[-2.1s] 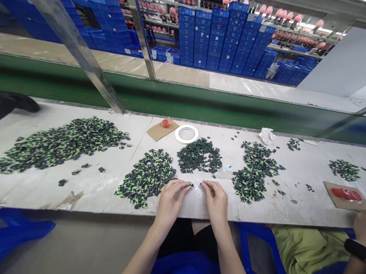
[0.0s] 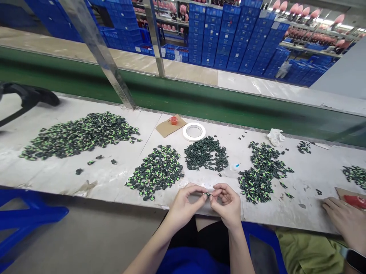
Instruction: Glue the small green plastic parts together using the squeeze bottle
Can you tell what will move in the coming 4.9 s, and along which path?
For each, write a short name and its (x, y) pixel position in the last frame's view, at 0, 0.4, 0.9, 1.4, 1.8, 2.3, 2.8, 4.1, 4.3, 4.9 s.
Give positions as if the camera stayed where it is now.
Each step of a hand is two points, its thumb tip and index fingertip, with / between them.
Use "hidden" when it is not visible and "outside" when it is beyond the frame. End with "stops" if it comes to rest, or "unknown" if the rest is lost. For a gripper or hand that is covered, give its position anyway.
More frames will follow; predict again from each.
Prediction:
clear squeeze glue bottle with blue tip: (232, 170) (232, 170) (233, 172) (241, 184) (229, 185) (226, 184) (225, 185) (239, 173) (235, 170) (236, 170)
small black and lime plastic part: (208, 194) (262, 187) hidden hidden hidden hidden hidden hidden hidden hidden
small black and lime plastic part: hidden hidden (184, 179) (203, 184) (204, 183) (204, 184) (204, 184) (203, 186) stops
left hand: (208, 196)/(210, 194) (187, 174)/(189, 173) (181, 170)/(185, 173) (200, 182)/(202, 185) (200, 184)/(204, 181) (201, 184)/(202, 183) (201, 183)/(203, 184) (201, 184)/(203, 185) (199, 185)/(202, 186) (198, 185)/(202, 186)
right hand: (209, 197)/(212, 189) (258, 190)/(257, 188) (227, 172)/(233, 170) (239, 185)/(239, 184) (230, 180)/(228, 185) (225, 180)/(224, 188) (225, 180)/(224, 188) (232, 174)/(245, 179) (228, 170)/(244, 173) (221, 177)/(215, 174)

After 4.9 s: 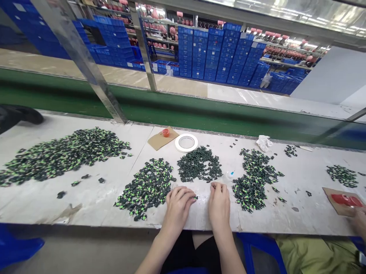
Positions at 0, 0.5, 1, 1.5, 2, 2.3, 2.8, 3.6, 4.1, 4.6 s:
clear squeeze glue bottle with blue tip: (228, 178) (228, 178) (228, 178) (228, 178) (228, 178) (228, 178) (228, 178) (229, 188) (212, 191) (211, 191)
small black and lime plastic part: (196, 198) (197, 194) (199, 194) (201, 199) (204, 207) (207, 208) hidden hidden hidden hidden
small dark green plastic insert: hidden (207, 192) (202, 194) (203, 198) (206, 207) (208, 208) hidden hidden hidden hidden
small black and lime plastic part: hidden hidden hidden hidden hidden hidden (179, 194) (191, 193) stops
left hand: (192, 197)/(196, 198) (194, 196)/(196, 191) (195, 196)/(199, 194) (200, 201)/(203, 199) (202, 209)/(206, 208) (202, 210)/(206, 206) (173, 192)/(182, 192) (187, 194)/(192, 192) (188, 192)/(191, 190) (187, 193)/(191, 186)
right hand: (215, 187)/(209, 184) (209, 192)/(209, 191) (203, 197)/(200, 195) (205, 202)/(202, 199) (206, 210)/(208, 200) (208, 210)/(208, 202) (230, 182)/(238, 177) (232, 186)/(229, 189) (214, 187)/(212, 194) (211, 187)/(210, 194)

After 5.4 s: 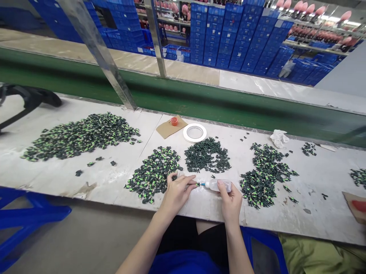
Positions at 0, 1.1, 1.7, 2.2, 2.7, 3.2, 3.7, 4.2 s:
clear squeeze glue bottle with blue tip: (218, 185) (237, 178) stops
small black and lime plastic part: (198, 184) (198, 182) (199, 188) (202, 187) (204, 189) (208, 193) (209, 195) (230, 200)
small dark green plastic insert: (213, 177) (213, 177) (211, 182) (208, 188) (207, 189) (210, 193) (211, 195) (232, 199)
left hand: (194, 183)/(197, 178) (193, 180)/(198, 183) (197, 187)/(200, 186) (198, 187)/(201, 186) (202, 191)/(205, 190) (206, 195)/(209, 194) (207, 197)/(210, 197) (208, 196)/(210, 186)
right hand: (219, 181)/(217, 188) (230, 186)/(241, 183) (215, 179)/(210, 178) (210, 188)/(209, 189) (208, 192)/(208, 194) (210, 198)/(214, 185) (211, 199)/(214, 188) (235, 203)/(234, 198)

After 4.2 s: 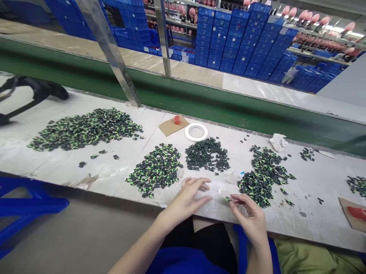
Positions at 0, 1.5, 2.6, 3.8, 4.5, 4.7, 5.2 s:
clear squeeze glue bottle with blue tip: (236, 177) (222, 186) (220, 187) (233, 177) stops
left hand: (207, 194)/(209, 184) (193, 184)/(196, 178) (194, 184)/(196, 180) (186, 171)/(189, 170) (197, 175)/(201, 178) (204, 179)/(208, 182) (193, 182)/(196, 181)
right hand: (233, 202)/(232, 197) (222, 182)/(220, 189) (220, 182)/(218, 191) (227, 177)/(240, 175) (209, 184)/(205, 180) (204, 183)/(205, 180) (206, 185)/(204, 184)

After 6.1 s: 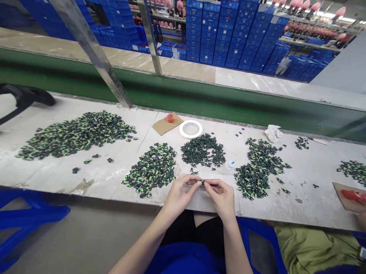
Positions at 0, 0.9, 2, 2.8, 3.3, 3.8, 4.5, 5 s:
clear squeeze glue bottle with blue tip: (228, 167) (228, 167) (228, 167) (225, 172) (231, 175) (237, 177) (221, 187) (219, 188)
small black and lime plastic part: (202, 181) (208, 189) hidden hidden hidden hidden hidden hidden
small dark green plastic insert: (204, 181) (210, 189) hidden hidden hidden hidden hidden hidden
left hand: (198, 183)/(201, 181) (206, 192)/(210, 191) (218, 188)/(219, 168) (196, 175)/(199, 162) (170, 161)/(178, 163) (178, 165)/(178, 171) (196, 189)/(200, 183) (196, 186)/(198, 183)
right hand: (204, 183)/(203, 183) (210, 194)/(212, 187) (228, 177)/(234, 169) (219, 172)/(227, 169) (222, 172)/(232, 174) (240, 177)/(239, 178) (224, 184)/(222, 189) (221, 184)/(221, 192)

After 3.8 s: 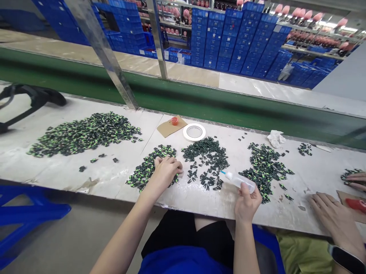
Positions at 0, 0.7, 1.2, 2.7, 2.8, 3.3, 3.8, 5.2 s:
clear squeeze glue bottle with blue tip: (239, 181) (223, 191) (221, 191) (228, 191) (236, 188) (231, 176) (233, 173) (233, 173)
left hand: (181, 167)/(181, 173) (197, 192)/(202, 186) (198, 189)/(200, 186) (198, 192)/(199, 189) (198, 192)/(199, 189) (197, 191)/(199, 190) (195, 188)/(198, 188) (204, 193)/(208, 191)
right hand: (242, 182)/(241, 182) (226, 188)/(224, 193) (223, 188)/(223, 196) (231, 188)/(230, 193) (237, 187)/(238, 188) (225, 177)/(244, 172) (216, 186)/(213, 188) (210, 195)/(211, 185)

